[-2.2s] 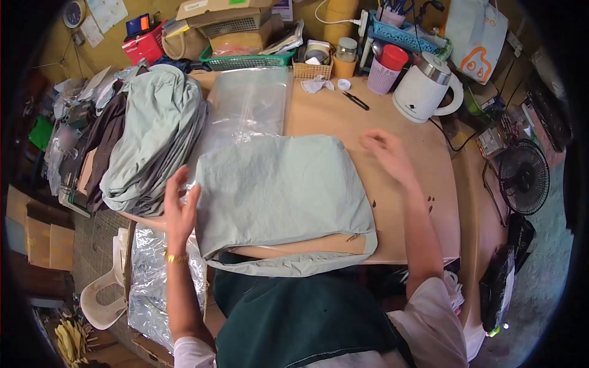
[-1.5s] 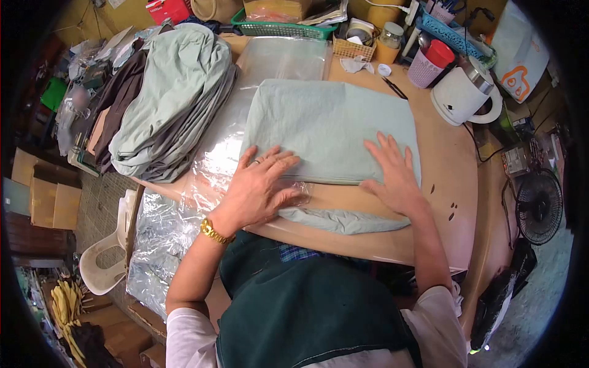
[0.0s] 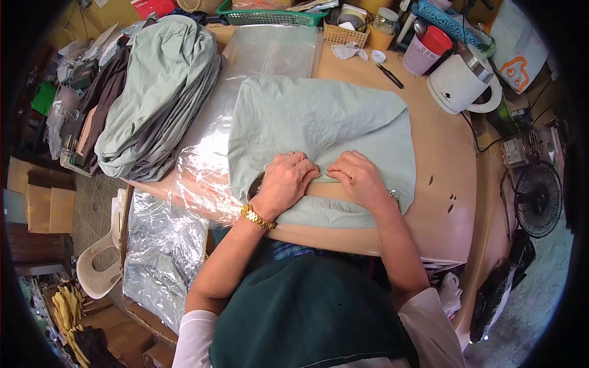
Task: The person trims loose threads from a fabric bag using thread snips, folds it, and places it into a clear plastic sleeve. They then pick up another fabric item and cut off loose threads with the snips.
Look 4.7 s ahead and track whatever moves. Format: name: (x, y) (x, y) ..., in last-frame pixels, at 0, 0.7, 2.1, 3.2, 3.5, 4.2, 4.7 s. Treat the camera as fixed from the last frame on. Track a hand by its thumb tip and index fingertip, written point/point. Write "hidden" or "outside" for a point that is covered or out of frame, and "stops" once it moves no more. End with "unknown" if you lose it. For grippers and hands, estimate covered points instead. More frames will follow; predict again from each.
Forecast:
pale green fabric shoulder bag: (320, 133) (320, 132) (319, 140) (305, 140) (308, 139) (298, 111) (291, 118)
left hand: (317, 175)/(313, 171) (316, 173)/(311, 171) (271, 198)/(257, 201) (331, 181)/(327, 177) (340, 185)/(334, 168) (303, 202)/(280, 209) (348, 166)/(321, 175)
right hand: (332, 177)/(333, 170) (339, 161)/(339, 162) (389, 197)/(390, 198) (347, 181)/(348, 174) (427, 160)/(418, 173) (373, 156)/(366, 180) (348, 173)/(345, 175)

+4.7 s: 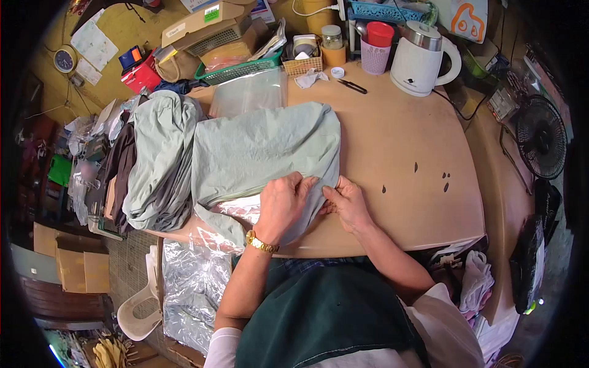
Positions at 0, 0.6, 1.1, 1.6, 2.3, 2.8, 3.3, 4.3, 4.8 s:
pale green fabric shoulder bag: (265, 155) (266, 148) (266, 147) (274, 147) (284, 150) (279, 155) (262, 147) (285, 144) (284, 147)
left hand: (314, 179)/(297, 192) (314, 171)/(304, 184) (316, 211)/(300, 189) (322, 183)/(305, 192) (308, 231)/(284, 231) (297, 228)/(281, 221) (237, 219)/(239, 203) (263, 199)/(276, 190) (261, 206)/(277, 198)
right hand: (323, 185)/(323, 188) (324, 181)/(326, 194) (335, 172)/(328, 178) (335, 171)/(330, 174) (347, 168)/(344, 164) (317, 236)/(318, 210) (313, 149)/(320, 152) (318, 184)/(320, 175) (325, 138)/(330, 132)

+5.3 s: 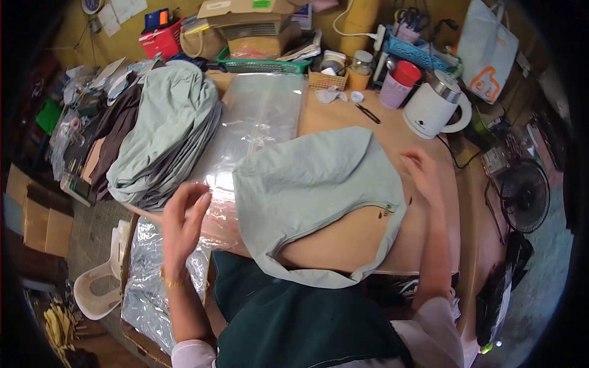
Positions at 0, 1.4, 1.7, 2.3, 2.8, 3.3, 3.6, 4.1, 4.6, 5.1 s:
pale green fabric shoulder bag: (315, 184) (313, 168) (319, 167) (303, 172) (286, 174) (284, 176) (284, 178) (280, 187) (277, 184) (275, 184)
black thread snips: (368, 113) (368, 113) (368, 113) (366, 113) (382, 164) (364, 211) (372, 211) (358, 205) (358, 214) (354, 214)
left hand: (208, 196)/(207, 188) (377, 209)/(377, 198) (372, 200)/(366, 199) (354, 212)/(359, 224) (346, 201)/(358, 211) (346, 203)/(356, 209) (345, 202)/(354, 212) (332, 213)/(339, 220) (336, 212)/(343, 220) (328, 210)/(326, 222)
right hand: (402, 160)/(402, 152) (379, 176)/(387, 164) (379, 177)/(384, 165) (367, 118)/(370, 113) (382, 173)/(383, 169) (368, 221)/(381, 214) (376, 221)/(391, 216) (352, 215)/(362, 215) (361, 221)/(360, 210) (359, 215)/(362, 209)

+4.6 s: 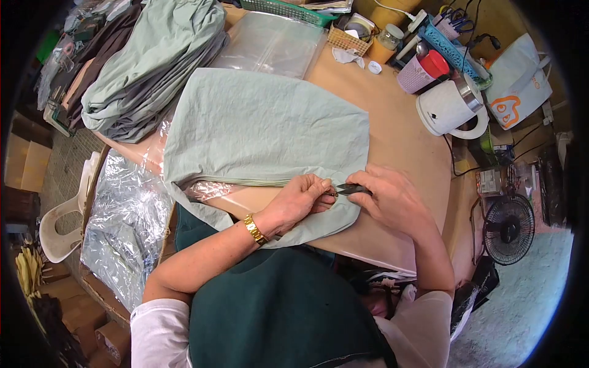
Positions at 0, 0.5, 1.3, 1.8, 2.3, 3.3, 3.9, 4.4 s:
pale green fabric shoulder bag: (267, 132) (265, 130) (265, 130) (276, 127) outside (308, 134) (298, 133) (299, 150)
black thread snips: (353, 190) (349, 188) (401, 142) (385, 103) stops
left hand: (328, 180)/(333, 191) (321, 176)/(315, 189) (192, 134)/(188, 122) (209, 86)/(210, 91) unknown
right hand: (356, 198)/(357, 186) (355, 190)/(360, 185) (388, 142)/(391, 138) (357, 108)/(356, 105) (535, 63)/(531, 55) (378, 182)/(384, 175) (398, 169)/(397, 170) (390, 158)/(388, 162)

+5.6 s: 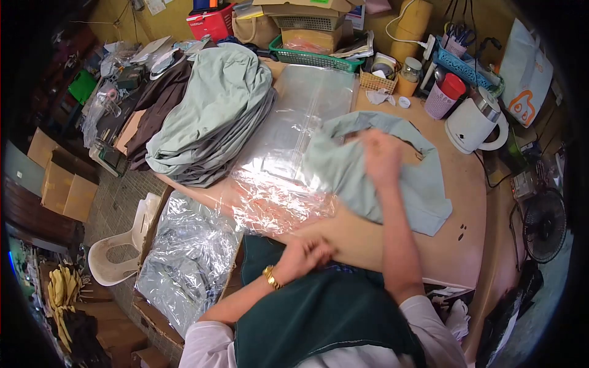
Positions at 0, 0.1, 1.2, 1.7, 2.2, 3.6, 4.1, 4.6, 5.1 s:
pale green fabric shoulder bag: (391, 184) (391, 179) (354, 200) (352, 192) (355, 187) (356, 197) (351, 201) stops
left hand: (330, 247)/(326, 255) (315, 239)/(311, 246) (285, 182)/(280, 193) (306, 201)/(303, 171) (426, 197)/(418, 194) (300, 203)/(291, 194) (296, 208)/(290, 195) (317, 206)/(318, 190) (326, 202)/(323, 199)
right hand: (363, 134)/(361, 142) (361, 135)/(362, 143) (410, 200)/(415, 209) (439, 224)/(455, 211) (411, 224)/(419, 229) (414, 223)/(422, 218) (412, 224)/(416, 219) (407, 213)/(415, 196) (376, 209)/(382, 197)

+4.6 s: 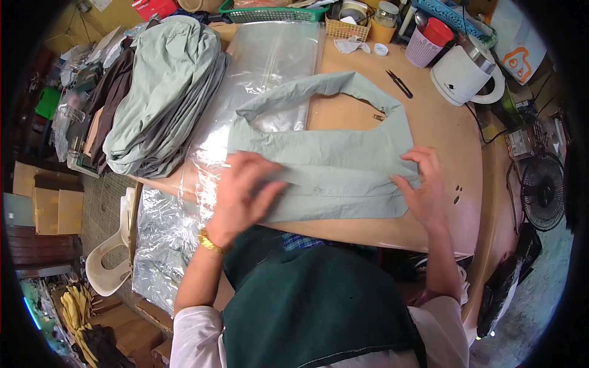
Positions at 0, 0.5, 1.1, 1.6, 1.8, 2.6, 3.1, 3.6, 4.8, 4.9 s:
pale green fabric shoulder bag: (322, 171) (322, 170) (314, 175) (327, 162) (324, 168) (322, 176) (322, 176) (320, 182) (302, 141) (298, 135)
left hand: (279, 185)/(276, 166) (291, 176)/(288, 174) (156, 189)/(131, 169) (253, 200)/(253, 200) (258, 208)/(257, 204) (305, 193)/(272, 152) (287, 179)/(266, 144) (281, 113)/(283, 111) (318, 123)/(313, 108) (325, 140)/(319, 118)
right hand: (393, 180)/(402, 160) (355, 176)/(361, 162) (397, 171)/(404, 154) (408, 201)/(410, 200) (407, 210)/(409, 204) (352, 206)/(375, 162) (352, 189)/(378, 147) (385, 95)/(357, 104) (302, 261)/(292, 221) (328, 196)/(322, 179)

